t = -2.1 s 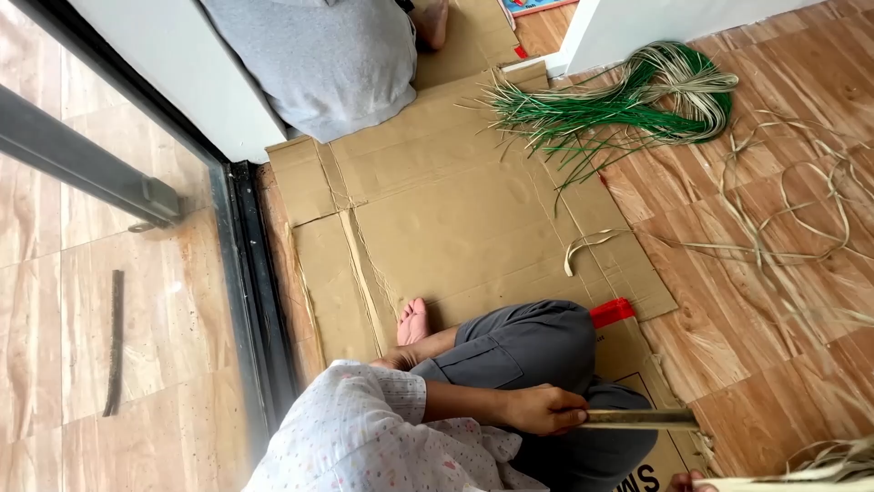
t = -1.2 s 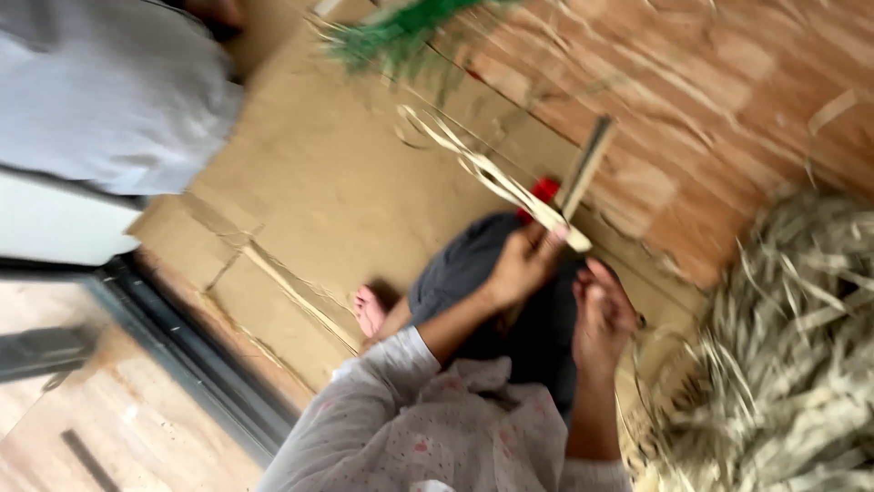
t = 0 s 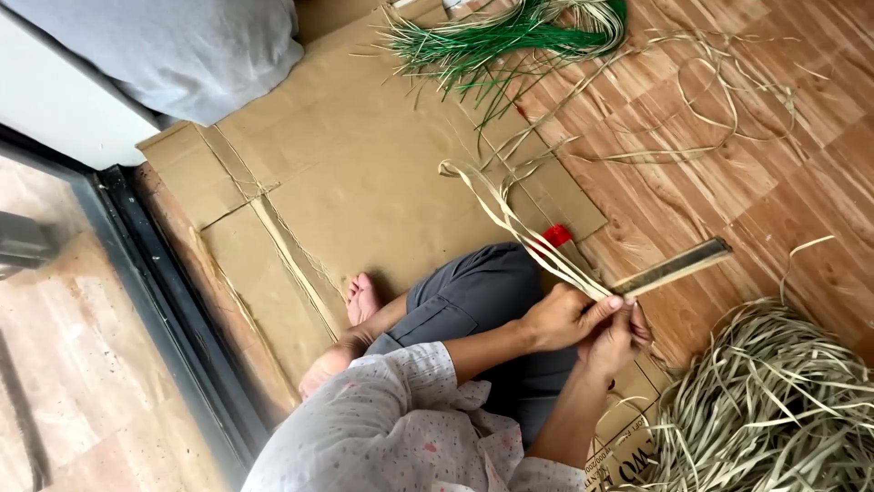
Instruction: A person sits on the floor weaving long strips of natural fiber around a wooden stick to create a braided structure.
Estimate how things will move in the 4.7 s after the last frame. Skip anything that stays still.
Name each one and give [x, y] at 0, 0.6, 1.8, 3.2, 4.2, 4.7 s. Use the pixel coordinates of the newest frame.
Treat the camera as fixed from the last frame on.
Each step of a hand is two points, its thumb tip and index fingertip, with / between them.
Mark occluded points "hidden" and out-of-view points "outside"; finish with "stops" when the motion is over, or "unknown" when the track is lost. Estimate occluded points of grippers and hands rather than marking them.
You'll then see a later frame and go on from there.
flat wooden stick: [625, 288] [587, 274] [630, 347] [615, 365] [601, 337] [588, 315]
small bunch of pale fiber strips: [533, 246] [506, 247] [572, 228] [531, 276] [534, 289] [514, 285]
left hand: [614, 307]/[596, 326] [590, 296]/[570, 305] [620, 364]/[604, 349] [604, 374]/[580, 373] [591, 356]/[577, 359] [575, 348]/[572, 339]
right hand: [631, 288]/[615, 301] [604, 279]/[583, 303] [650, 355]/[628, 322] [661, 338]/[677, 322] [655, 333]/[654, 321] [649, 323]/[634, 317]

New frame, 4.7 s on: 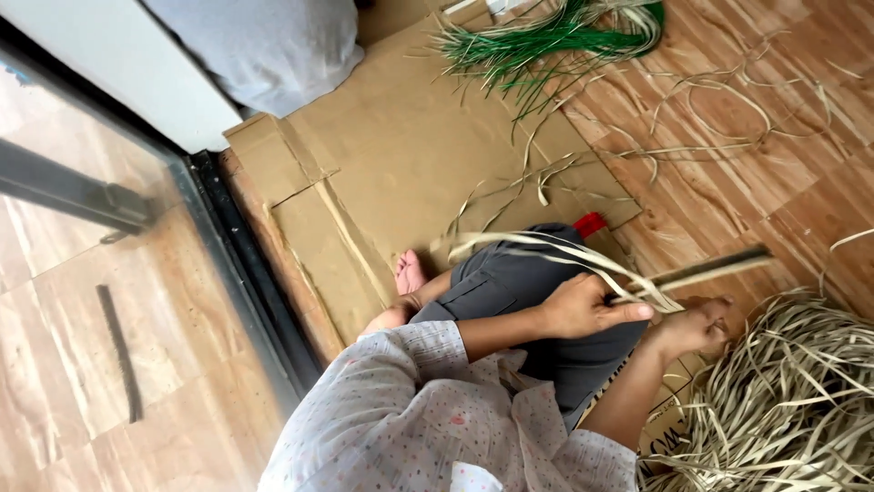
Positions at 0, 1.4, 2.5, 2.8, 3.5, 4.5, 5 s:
flat wooden stick: [658, 284] [670, 275] [666, 296] [646, 274] [628, 223] [651, 284] [671, 314]
small bunch of pale fiber strips: [574, 254] [603, 234] [596, 232] [574, 244] [553, 174] [567, 198] [602, 228]
left hand: [642, 316]/[637, 310] [659, 280]/[621, 305] [660, 294]/[622, 321] [632, 273]/[607, 302] [629, 243]/[608, 256] [650, 288]/[597, 303] [670, 323]/[616, 320]
right hand: [720, 304]/[703, 297] [740, 307]/[698, 310] [729, 288]/[716, 293] [737, 291]/[726, 285] [637, 251]/[626, 257] [654, 282]/[643, 276] [693, 290]/[679, 292]

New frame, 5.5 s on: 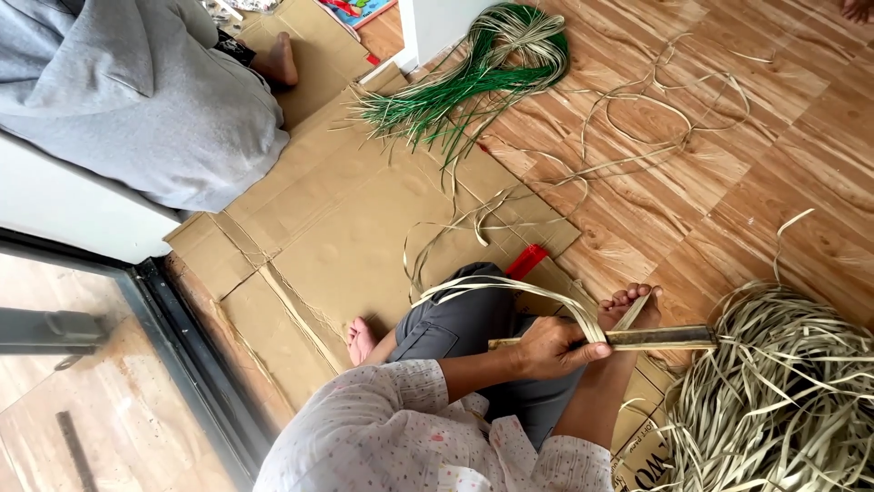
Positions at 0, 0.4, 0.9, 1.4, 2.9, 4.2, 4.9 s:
flat wooden stick: [615, 340] [612, 360] [592, 347] [558, 284] [581, 242] [582, 278] [598, 319]
small bunch of pale fiber strips: [539, 292] [542, 292] [526, 279] [512, 274] [509, 217] [522, 253] [540, 269]
left hand: [608, 348]/[577, 356] [603, 363]/[564, 374] [582, 356]/[561, 370] [545, 285]/[533, 328] [575, 261]/[567, 281] [589, 316]/[569, 301] [582, 333]/[581, 334]
right hand: [663, 286]/[643, 293] [678, 298]/[661, 303] [670, 291]/[659, 298] [710, 297]/[698, 298] [607, 261]/[589, 251] [622, 293]/[600, 285] [612, 307]/[603, 301]

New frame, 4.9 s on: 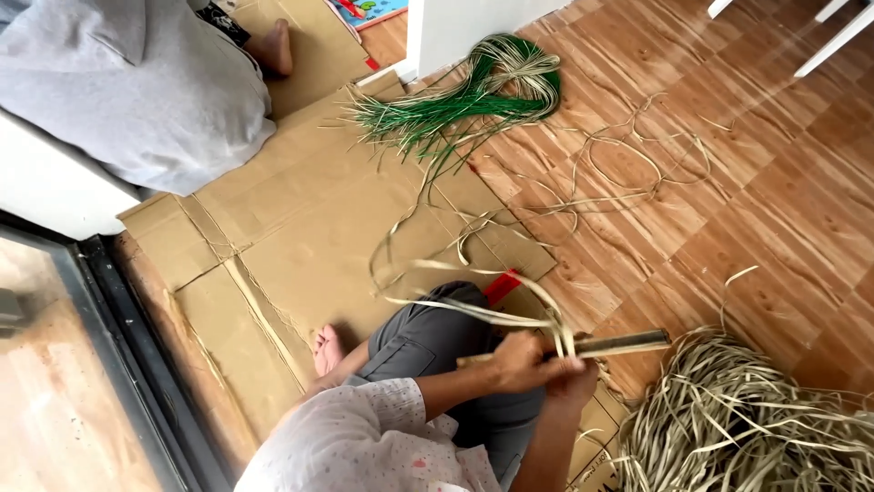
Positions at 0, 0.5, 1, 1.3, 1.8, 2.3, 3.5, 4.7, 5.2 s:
flat wooden stick: [580, 350] [556, 339] [589, 329] [601, 337] [604, 352] [569, 302] [586, 305] [602, 322] [619, 381]
small bunch of pale fiber strips: [526, 294] [551, 281] [542, 300] [545, 298] [549, 302] [534, 286] [548, 281] [545, 291] [568, 321]
left hand: [564, 361]/[561, 362] [572, 364]/[547, 344] [593, 351]/[561, 362] [600, 351]/[567, 370] [593, 363]/[561, 379] [562, 310]/[539, 344] [580, 327]/[558, 345] [598, 345]/[593, 352] [612, 384]/[571, 398]
right hand: [588, 339]/[579, 333] [642, 381]/[639, 385] [602, 357]/[597, 353] [600, 349]/[590, 342] [618, 346]/[614, 340] [644, 360]/[635, 350] [618, 353]/[616, 357] [617, 352]/[615, 343] [629, 376]/[625, 374]

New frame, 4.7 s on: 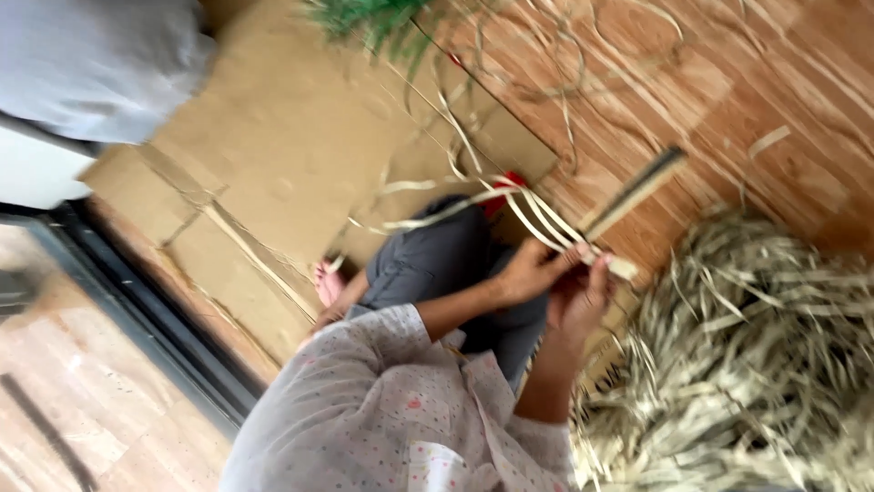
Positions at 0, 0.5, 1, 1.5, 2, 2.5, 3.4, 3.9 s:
flat wooden stick: [589, 231] [609, 290] [586, 279] [546, 230] [459, 191] [596, 232] [614, 247] [603, 236]
small bunch of pale fiber strips: [526, 205] [553, 234] [548, 245] [494, 207] [562, 144] [537, 209] [534, 209] [540, 203]
left hand: [585, 256]/[581, 264] [601, 295]/[560, 314] [570, 279]/[542, 313] [531, 223]/[508, 256] [459, 150]/[469, 191] [598, 238]/[570, 272] [610, 254]/[577, 294] [594, 240]/[566, 280]
right hand: [607, 259]/[605, 249] [622, 280]/[617, 279] [666, 295]/[646, 292] [640, 289]/[629, 290] [632, 238]/[637, 221] [606, 247]/[615, 239] [650, 259]/[636, 261] [676, 259]/[661, 262]

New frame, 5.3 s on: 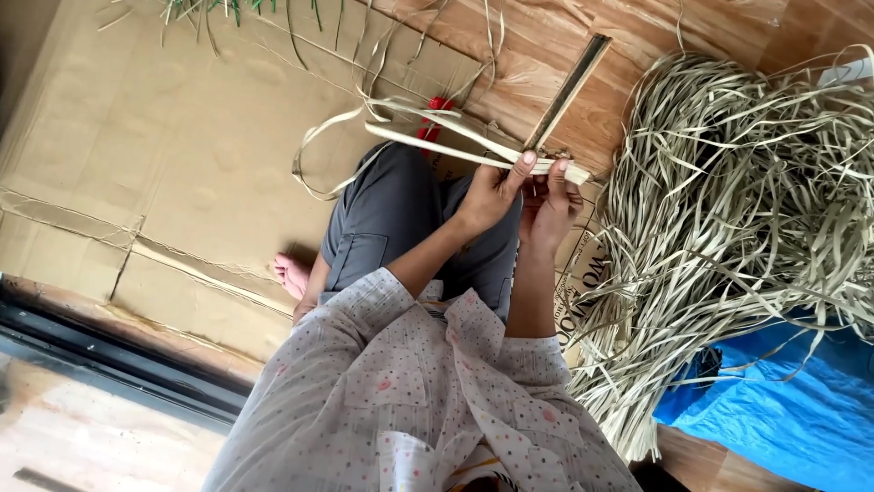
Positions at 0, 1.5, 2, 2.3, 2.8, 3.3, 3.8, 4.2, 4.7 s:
flat wooden stick: [534, 144] [523, 157] [512, 150] [502, 158] [490, 173] [500, 180] [473, 154] [485, 135] [527, 152]
small bunch of pale fiber strips: [457, 137] [465, 157] [434, 149] [426, 154] [429, 162] [442, 164] [470, 179] [466, 143] [443, 141]
left hand: [532, 171]/[527, 177] [518, 159]/[505, 216] [513, 177]/[517, 188] [499, 191]/[505, 186] [495, 189]/[482, 227] [497, 194]/[504, 229] [465, 169]/[467, 225] [488, 176]/[489, 168] [523, 168]/[527, 196]
right hand: [568, 165]/[554, 188] [548, 201]/[541, 193] [531, 173]/[524, 180] [528, 175]/[507, 170] [536, 167]/[517, 176] [570, 161]/[562, 153] [641, 158]/[627, 173] [621, 148]/[602, 158] [542, 159]/[536, 163]

